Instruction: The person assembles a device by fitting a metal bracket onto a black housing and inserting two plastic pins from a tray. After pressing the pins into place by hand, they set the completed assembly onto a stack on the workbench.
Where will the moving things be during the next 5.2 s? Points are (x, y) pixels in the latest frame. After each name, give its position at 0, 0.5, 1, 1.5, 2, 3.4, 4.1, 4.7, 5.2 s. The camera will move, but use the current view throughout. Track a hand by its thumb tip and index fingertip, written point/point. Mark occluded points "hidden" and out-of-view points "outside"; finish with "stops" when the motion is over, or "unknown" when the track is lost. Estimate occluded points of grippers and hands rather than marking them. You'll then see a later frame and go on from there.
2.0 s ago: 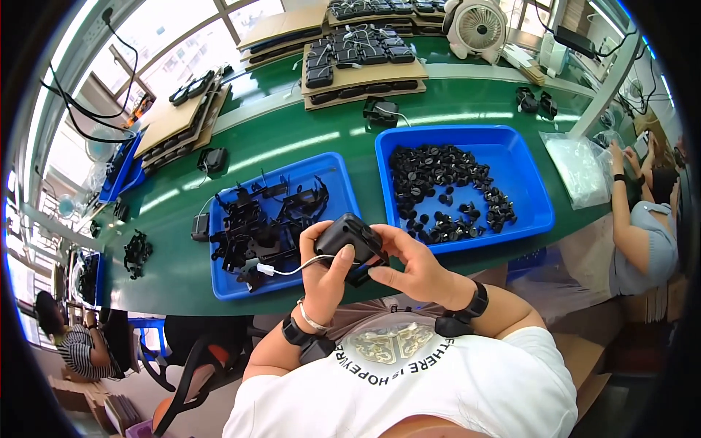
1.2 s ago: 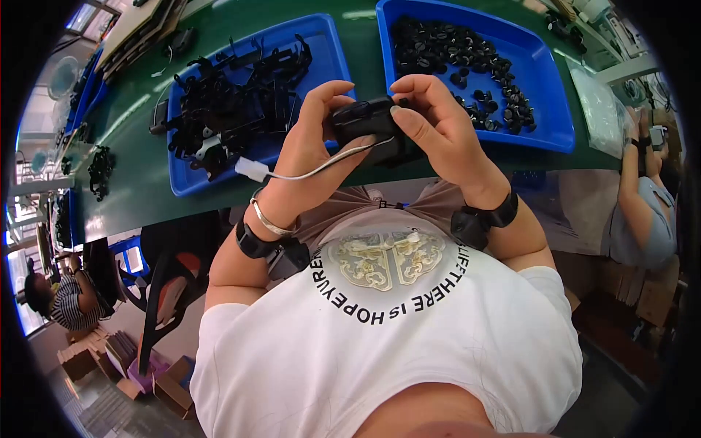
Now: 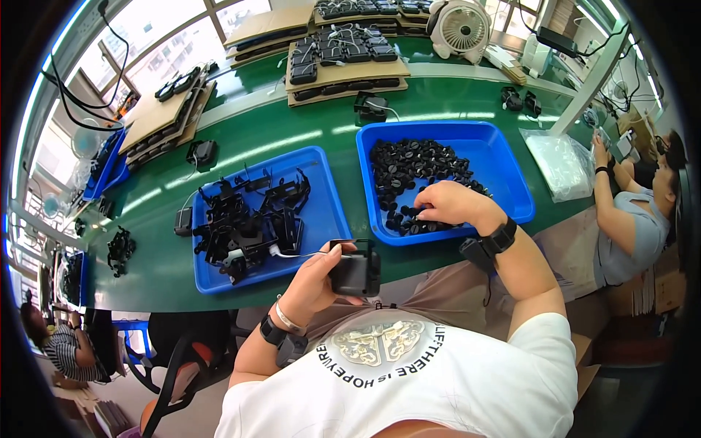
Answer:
black housing with fitted bracket and white cable: (354, 270) (345, 272) (337, 264) (333, 270) (331, 271) (321, 267) (334, 254) stops
black round-headed pin: hidden hidden hidden hidden (379, 162) (346, 262) (361, 240) hidden hidden
left hand: (336, 248)/(353, 247) (319, 248)/(337, 242) (312, 247)/(333, 239) (314, 254)/(327, 243) (311, 253)/(326, 243) (289, 246)/(311, 238) (320, 248)/(319, 232) (310, 245)/(311, 231) (309, 242)/(310, 228)
right hand: (425, 220)/(421, 209) (430, 220)/(425, 214) (412, 213)/(408, 201) (411, 201)/(404, 193) (385, 164)/(377, 156) (349, 270)/(348, 252) (358, 235)/(368, 243) (357, 249)/(367, 249) (354, 251)/(361, 242)

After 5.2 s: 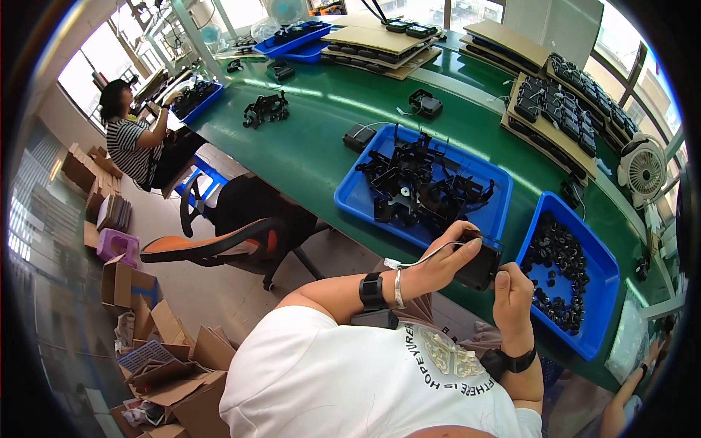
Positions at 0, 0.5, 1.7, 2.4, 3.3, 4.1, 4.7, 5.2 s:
black housing with fitted bracket and white cable: (478, 262) (477, 261) (492, 279) (480, 252) (478, 244) (481, 243) (477, 248) (482, 243)
black round-headed pin: hidden hidden (503, 270) (495, 248) (494, 240) (498, 239) (495, 246) (499, 241)
left hand: (476, 241)/(477, 230) (477, 240)/(478, 232) (479, 297)/(487, 264) (478, 272)/(482, 236) (474, 261)/(476, 224) (480, 260)/(482, 226) (476, 263)/(479, 231) (478, 257)/(483, 226)
right hand: (496, 275)/(499, 272) (498, 275)/(501, 274) (495, 295)/(514, 268) (486, 280)/(511, 241) (482, 284)/(508, 242) unknown

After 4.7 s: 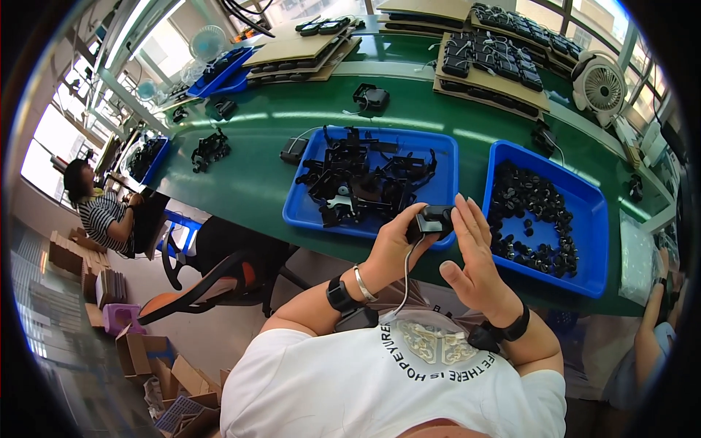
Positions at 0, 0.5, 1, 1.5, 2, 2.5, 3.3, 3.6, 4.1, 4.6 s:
black housing with fitted bracket and white cable: (432, 222) (436, 217) (451, 238) (475, 221) (461, 229) (462, 231) (465, 232) (463, 236) (463, 225) (477, 223)
black round-headed pin: (447, 216) (450, 209) (470, 237) hidden hidden hidden hidden hidden hidden hidden
left hand: (435, 237)/(428, 204) (436, 231)/(429, 199) (441, 254)/(441, 215) (449, 232)/(442, 192) (430, 218)/(438, 198) (437, 215)/(446, 197) (438, 210)/(449, 199) (439, 215)/(447, 203) (431, 207)/(441, 193) (431, 201)/(438, 183)
right hand: (439, 268)/(457, 212) (428, 280)/(457, 216) (473, 249)/(471, 215) (487, 235)/(492, 204) (477, 242)/(480, 213) (488, 236)/(480, 211) (488, 237)/(481, 212) (491, 236)/(480, 214) (489, 223)/(477, 203) (493, 219)/(484, 199)

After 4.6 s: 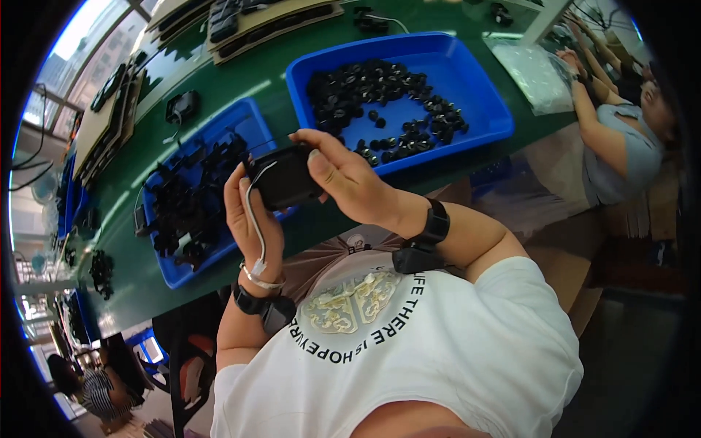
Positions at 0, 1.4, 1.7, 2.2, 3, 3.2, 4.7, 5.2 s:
black housing with fitted bracket and white cable: (285, 177) (449, 26) (463, 20) stops
black housing with white cable: hidden hidden hidden hidden (222, 27) (211, 94) (251, 270) (274, 239)
black metal U-shaped bracket: hidden hidden hidden hidden hidden hidden (237, 192) (307, 253)
left hand: (244, 184)/(243, 160) (315, 171)/(313, 154) (354, 222)/(356, 214) (285, 203)/(301, 189) (261, 152)/(282, 137) (226, 138)/(252, 115) (236, 273)/(241, 248) (262, 246)/(262, 223)
right hand: (312, 152)/(296, 137) (474, 15)/(480, 18) (327, 76)/(309, 69) (274, 11)/(278, 5) (219, 42)/(232, 4) (237, 106)/(185, 59) (252, 202)/(243, 173) (299, 216)/(295, 213)

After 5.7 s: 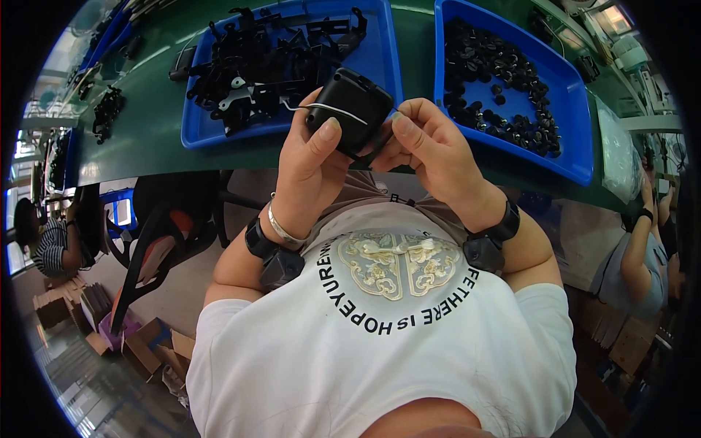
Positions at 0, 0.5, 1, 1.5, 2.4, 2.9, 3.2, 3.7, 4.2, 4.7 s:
black housing with white cable: (349, 111) (339, 121) (364, 139) (376, 148) (394, 157) (392, 138) (388, 141) (380, 141) (375, 135) (372, 129)
black metal U-shaped bracket: (370, 153) (354, 169) (372, 187) (380, 197) (394, 203) (399, 185) (396, 186) (389, 185) (386, 181) (383, 171)
black round-headed pin: hidden hidden hidden (421, 150) (434, 163) (429, 138) (430, 143) (420, 144) (415, 135) (418, 128)
left hand: (336, 118)/(335, 90) (337, 125)/(321, 91) (362, 145)/(352, 105) (381, 154)/(371, 114) (406, 161)/(395, 120) (407, 158)/(388, 109) (398, 152)/(379, 108) (391, 153)/(371, 108) (389, 146)/(369, 102) (388, 141)/(369, 101)
right hand: (398, 119)/(390, 120) (473, 107)/(475, 95) (486, 91)/(479, 77) (422, 162)/(425, 139) (430, 176)/(443, 161) (428, 131)/(437, 146) (434, 135)/(433, 136) (423, 144)/(431, 140) (423, 134)/(424, 123) (420, 131)/(425, 123)

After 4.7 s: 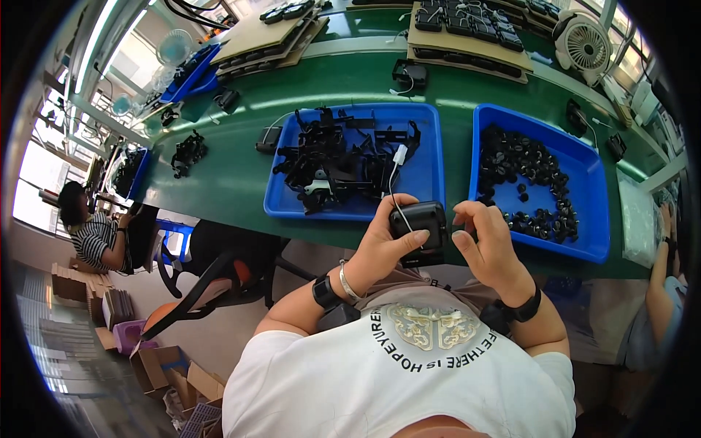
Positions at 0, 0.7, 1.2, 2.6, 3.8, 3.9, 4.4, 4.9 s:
black housing with white cable: (417, 227) (418, 228) (421, 229) (405, 206) (406, 199) (405, 202) (397, 200) (408, 202)
black metal U-shaped bracket: (423, 260) (424, 261) (426, 262) (417, 239) (428, 226) (427, 232) (413, 233) (422, 234)
black round-headed pin: (451, 228) hidden hidden hidden hidden hidden hidden (439, 200)
left hand: (429, 237)/(417, 204) (426, 236)/(416, 203) (428, 234)/(417, 202) (416, 217)/(400, 189) (414, 210)/(398, 185) (413, 210)/(398, 186) (406, 211)/(390, 187) (413, 213)/(393, 186)
right hand: (452, 230)/(457, 223) (447, 224)/(457, 227) (447, 229)/(461, 234) (435, 257)/(442, 201) unknown

